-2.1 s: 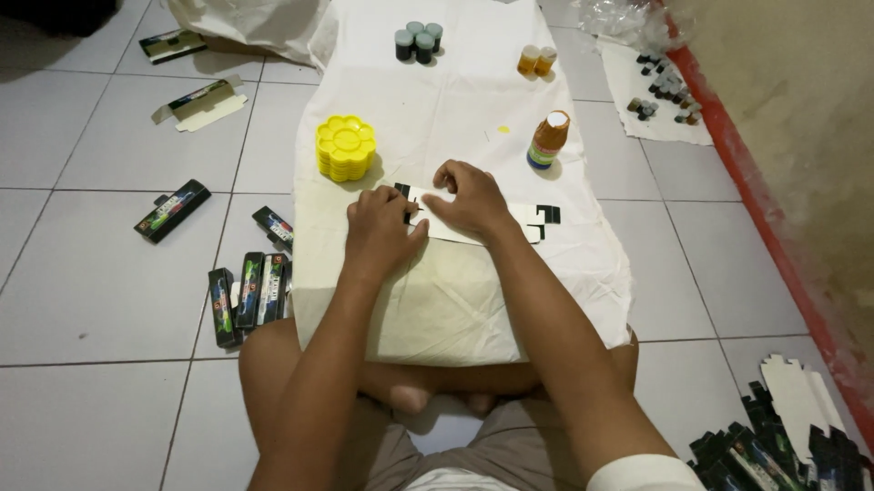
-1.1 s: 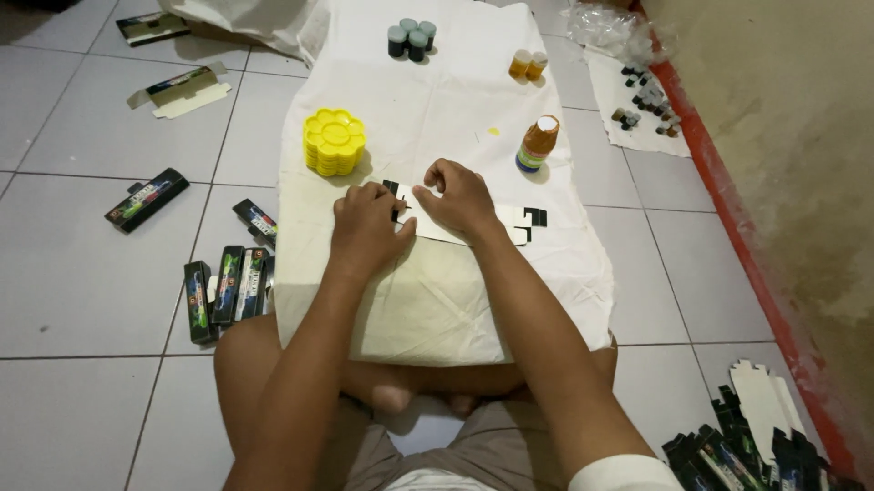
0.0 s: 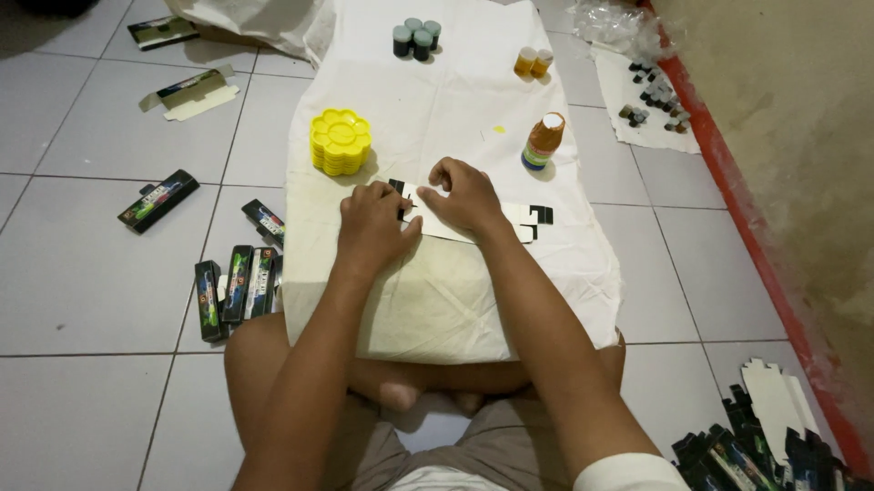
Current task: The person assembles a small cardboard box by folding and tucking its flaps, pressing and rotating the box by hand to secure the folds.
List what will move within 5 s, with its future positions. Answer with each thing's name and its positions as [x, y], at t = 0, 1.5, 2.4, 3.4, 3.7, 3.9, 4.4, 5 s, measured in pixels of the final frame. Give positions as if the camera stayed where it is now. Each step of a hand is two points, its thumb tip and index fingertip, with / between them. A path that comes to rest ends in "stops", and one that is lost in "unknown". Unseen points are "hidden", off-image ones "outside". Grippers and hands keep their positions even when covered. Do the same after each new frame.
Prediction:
flat black and white cardboard box blank: [460, 218] [451, 221] [443, 220] [438, 215] [439, 212] [438, 213] [429, 196] [425, 194]
left hand: [417, 219]/[407, 211] [408, 224]/[413, 204] [411, 211]/[414, 200] [416, 214]/[413, 212] [417, 216]/[420, 209] [420, 216]/[420, 216] [419, 215]/[414, 221] [424, 225]/[416, 227]
right hand: [424, 197]/[433, 188] [418, 217]/[425, 200] [424, 248]/[427, 214] [422, 227]/[437, 212] [433, 229]/[440, 214] [431, 238]/[439, 218] [433, 228]/[434, 207] [423, 218]/[433, 179]

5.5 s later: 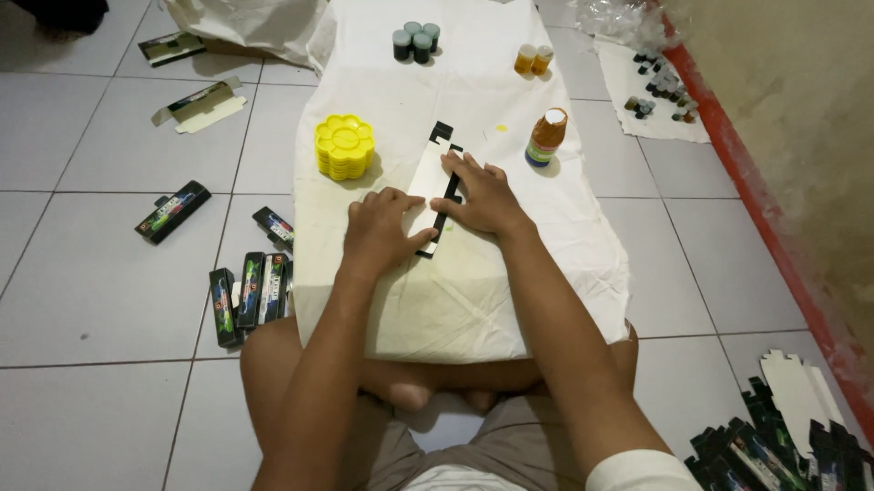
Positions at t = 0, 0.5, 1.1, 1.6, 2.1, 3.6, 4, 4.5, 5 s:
flat black and white cardboard box blank: [425, 195] [428, 199] [427, 206] [428, 206] [424, 206] [424, 218] stops
right hand: [426, 206]/[443, 160] [424, 215]/[437, 162] [423, 228]/[432, 166] [425, 227]/[434, 165] [425, 223]/[435, 161] [425, 208]/[435, 165] stops

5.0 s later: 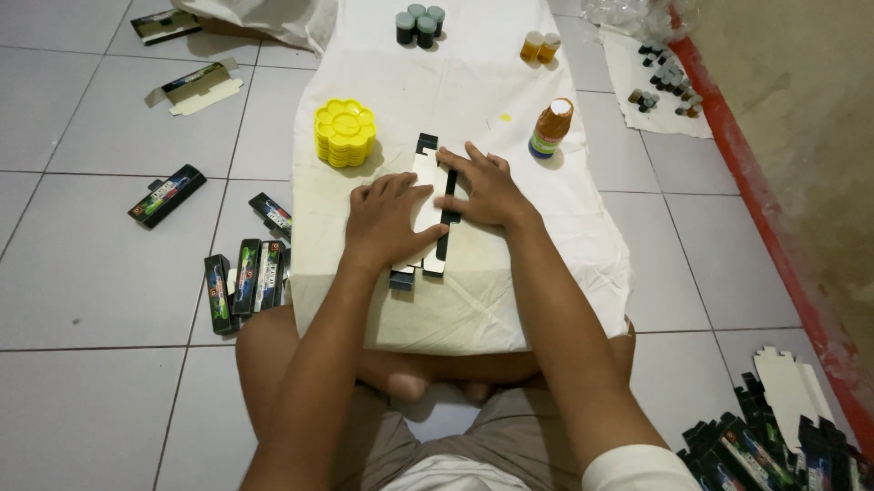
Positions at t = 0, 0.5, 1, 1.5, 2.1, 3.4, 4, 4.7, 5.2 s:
flat black and white cardboard box blank: [426, 211] [426, 214] [426, 215] [425, 217] [424, 220] [424, 221] [433, 224] [426, 227] [423, 229]

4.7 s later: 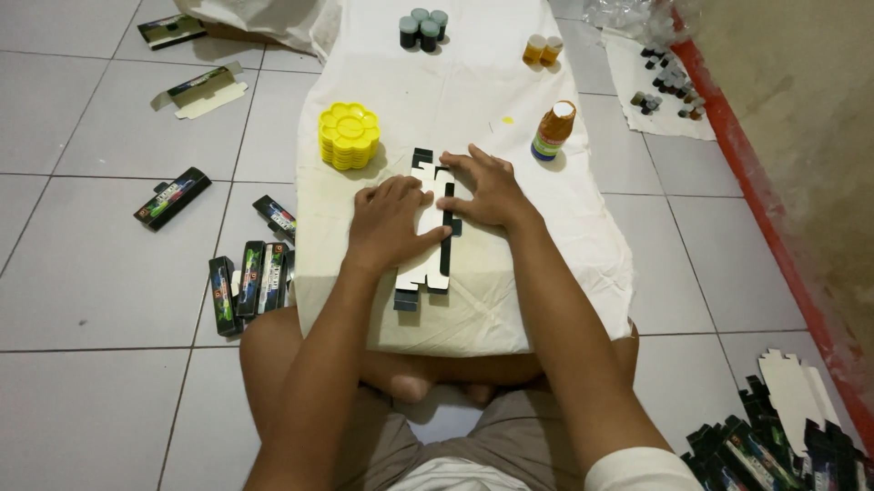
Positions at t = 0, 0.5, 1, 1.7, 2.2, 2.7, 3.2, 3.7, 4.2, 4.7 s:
flat black and white cardboard box blank: [427, 226] [424, 229] [424, 230] [423, 232] [425, 229] [427, 213] [423, 200] [425, 192] stops
left hand: [451, 227]/[429, 200] [448, 228]/[428, 202] [450, 229]/[428, 204] [449, 233]/[429, 207] [453, 245]/[432, 200] [452, 243]/[435, 197] [444, 234]/[424, 193] stops
right hand: [437, 201]/[444, 161] [435, 208]/[442, 162] [435, 200]/[442, 162] [434, 199]/[439, 166] [431, 206]/[438, 165] [430, 200]/[435, 168] [430, 202]/[437, 160] [429, 205]/[440, 156] [430, 229]/[434, 157] [429, 235]/[433, 159]

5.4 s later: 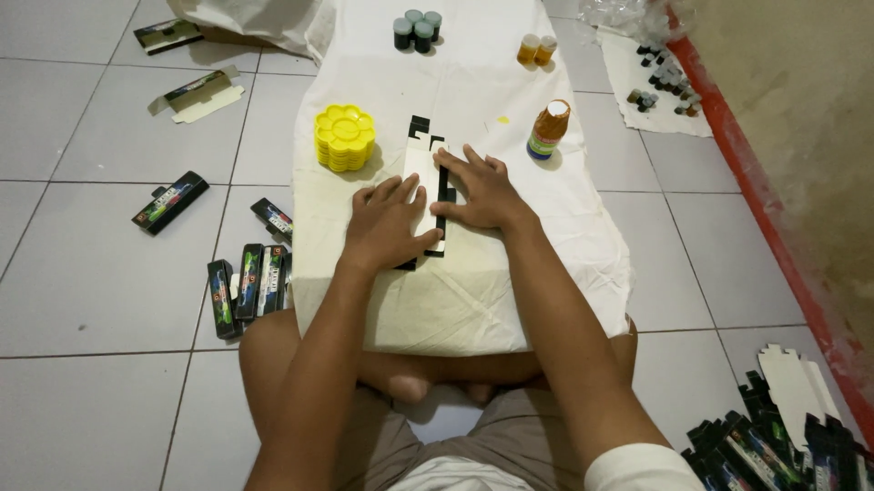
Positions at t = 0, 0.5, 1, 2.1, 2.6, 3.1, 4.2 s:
flat black and white cardboard box blank: [422, 194] [421, 195] [421, 201] [422, 209] [420, 212] [421, 215] [420, 225]

